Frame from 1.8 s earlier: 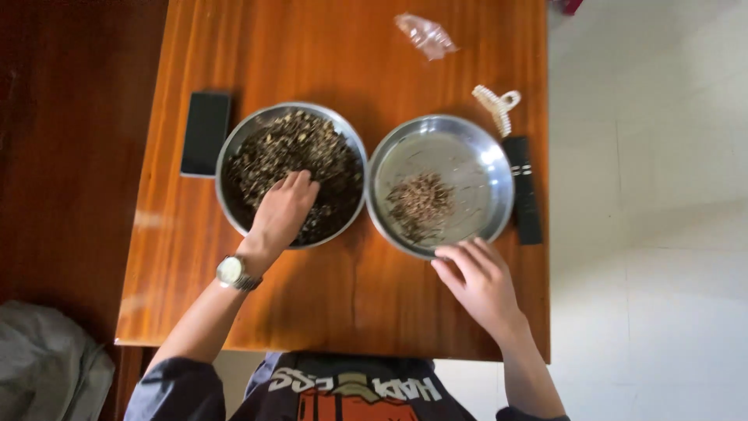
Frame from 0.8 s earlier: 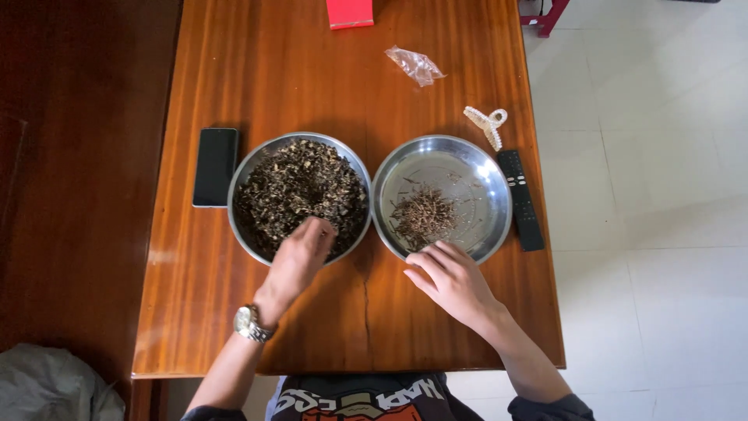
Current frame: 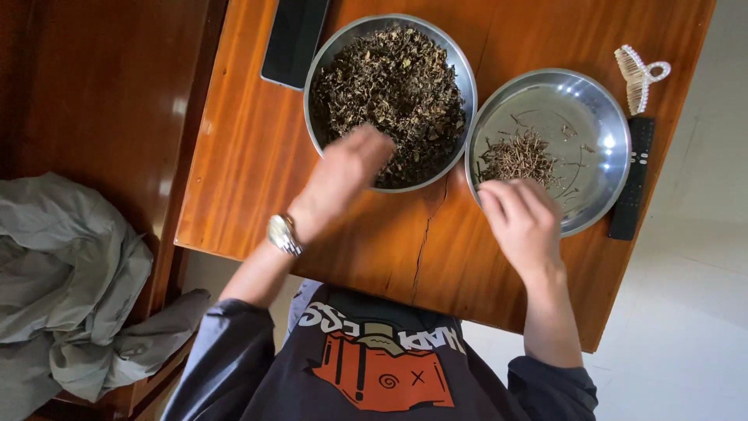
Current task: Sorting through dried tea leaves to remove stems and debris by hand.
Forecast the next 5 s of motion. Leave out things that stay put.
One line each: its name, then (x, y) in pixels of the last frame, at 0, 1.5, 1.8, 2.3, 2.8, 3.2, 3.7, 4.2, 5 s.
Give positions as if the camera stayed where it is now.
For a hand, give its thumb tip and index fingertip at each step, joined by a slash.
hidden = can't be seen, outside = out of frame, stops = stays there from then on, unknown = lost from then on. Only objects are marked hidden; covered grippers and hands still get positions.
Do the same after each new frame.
left hand: (383, 151)/(388, 152) (384, 113)/(378, 115) (387, 125)/(380, 126) (408, 160)/(407, 158) (412, 165)/(410, 163) (385, 145)/(362, 148) (378, 149)/(355, 146) (377, 140)/(355, 140) (375, 123)/(371, 108)
right hand: (484, 190)/(485, 187) (504, 174)/(505, 173) (499, 173)/(500, 174) (418, 165)/(420, 155) (419, 164)/(425, 167) (506, 167)/(510, 161) (431, 151)/(434, 132) (407, 145)/(402, 114) (400, 123)/(394, 114)

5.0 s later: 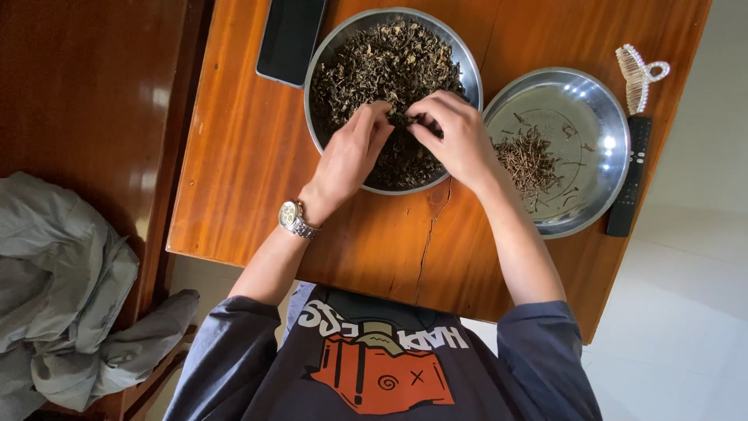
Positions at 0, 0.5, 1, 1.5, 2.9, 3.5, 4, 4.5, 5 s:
left hand: (392, 126)/(388, 111) (376, 117)/(403, 107) (379, 130)/(402, 102) (377, 131)/(399, 98) (403, 126)/(407, 128) (400, 127)/(404, 132) (398, 132)/(398, 130) (403, 175)/(395, 146) (380, 126)/(388, 130)
right hand: (415, 125)/(410, 116) (410, 124)/(405, 116) (406, 126)/(405, 118) (396, 124)/(398, 119) (408, 123)/(409, 126) (408, 126)/(411, 130) (464, 138)/(465, 152) (530, 154)/(530, 155) (522, 159)/(525, 166)

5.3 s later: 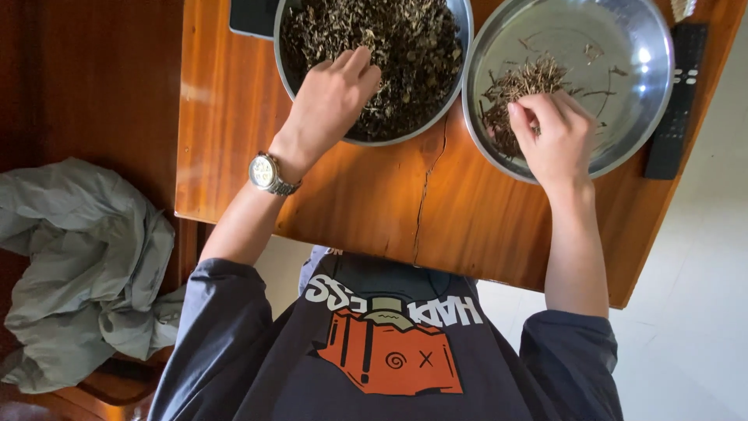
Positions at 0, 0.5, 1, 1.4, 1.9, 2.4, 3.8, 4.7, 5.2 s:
left hand: (357, 74)/(362, 89) (402, 178)/(399, 161) (397, 170)/(392, 165) (392, 173)/(388, 169) (400, 180)/(394, 171) (367, 172)/(363, 168) (386, 79)/(370, 74) (381, 87)/(389, 82) (392, 110)/(397, 108)
right hand: (517, 99)/(520, 107) (519, 97)/(523, 106) (515, 98)/(520, 110) (501, 109)/(502, 117) (427, 164)/(426, 159) (398, 170)/(400, 162) (543, 131)/(556, 134) (539, 242)/(539, 245) (520, 235)/(521, 241)

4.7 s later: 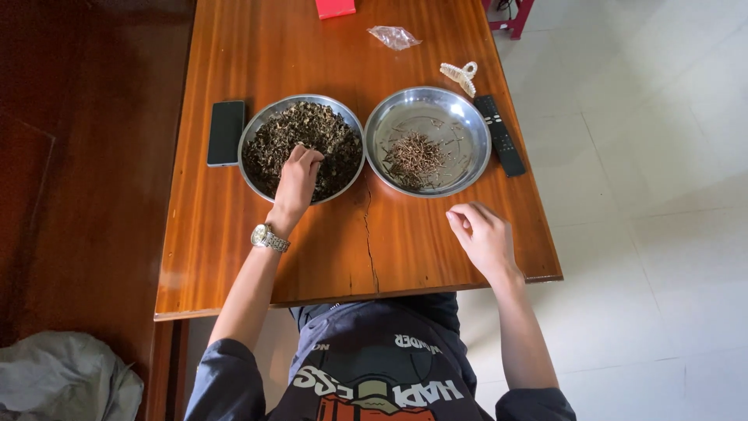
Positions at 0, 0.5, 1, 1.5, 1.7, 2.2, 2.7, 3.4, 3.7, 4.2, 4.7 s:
left hand: (316, 163)/(320, 159) (325, 168)/(327, 166) (367, 181)/(370, 180) (388, 144)/(389, 141) (381, 140)/(379, 139) (327, 133)/(312, 102) (312, 146)/(310, 127) (285, 133)/(290, 120) (280, 127)/(284, 118) (291, 139)/(288, 132) (294, 140)/(289, 128)
right hand: (449, 214)/(451, 218) (435, 214)/(436, 217) (387, 184)/(391, 183) (393, 159)/(399, 163) (407, 149)/(408, 151) (399, 129)/(400, 127) (342, 129)/(339, 117) (312, 138)/(304, 126) (310, 130)/(306, 127) (304, 151)/(308, 143) (301, 144)/(308, 141)

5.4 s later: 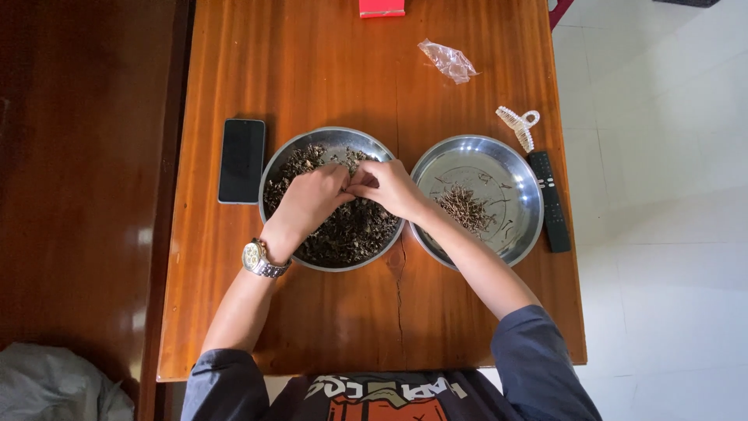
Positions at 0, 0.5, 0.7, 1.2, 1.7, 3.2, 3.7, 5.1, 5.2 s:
left hand: (350, 198)/(340, 188) (348, 191)/(340, 189) (335, 177)/(329, 179) (336, 191)/(335, 173) (336, 193)/(335, 178) (338, 198)/(331, 187) (340, 199)/(329, 186) (344, 186)/(337, 191) (340, 186)/(336, 188)
right hand: (348, 189)/(350, 186) (351, 187)/(352, 182) (376, 187)/(375, 182) (455, 205)/(471, 214) (378, 196)/(377, 192) (373, 197)/(372, 196) (373, 196)/(372, 197) (361, 189)/(356, 179) (359, 190)/(354, 178)

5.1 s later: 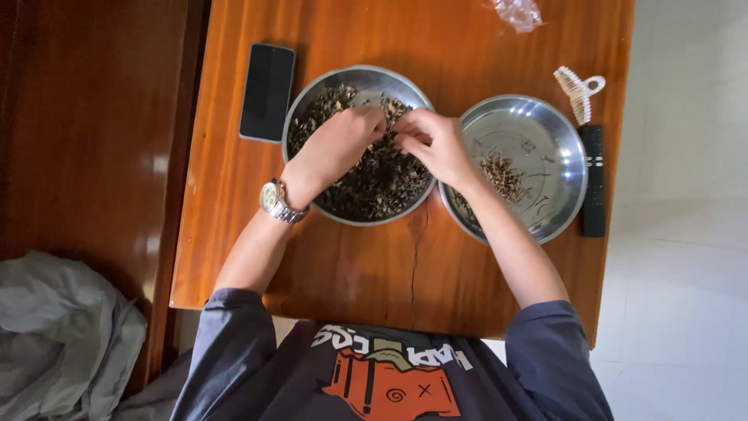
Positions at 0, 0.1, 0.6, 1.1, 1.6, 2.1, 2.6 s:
right hand: (399, 137)/(395, 126) (397, 138)/(393, 124) (403, 138)/(404, 137) (386, 141)/(391, 148) (399, 142)/(395, 146) (393, 149)/(395, 146) (395, 144)/(396, 133)

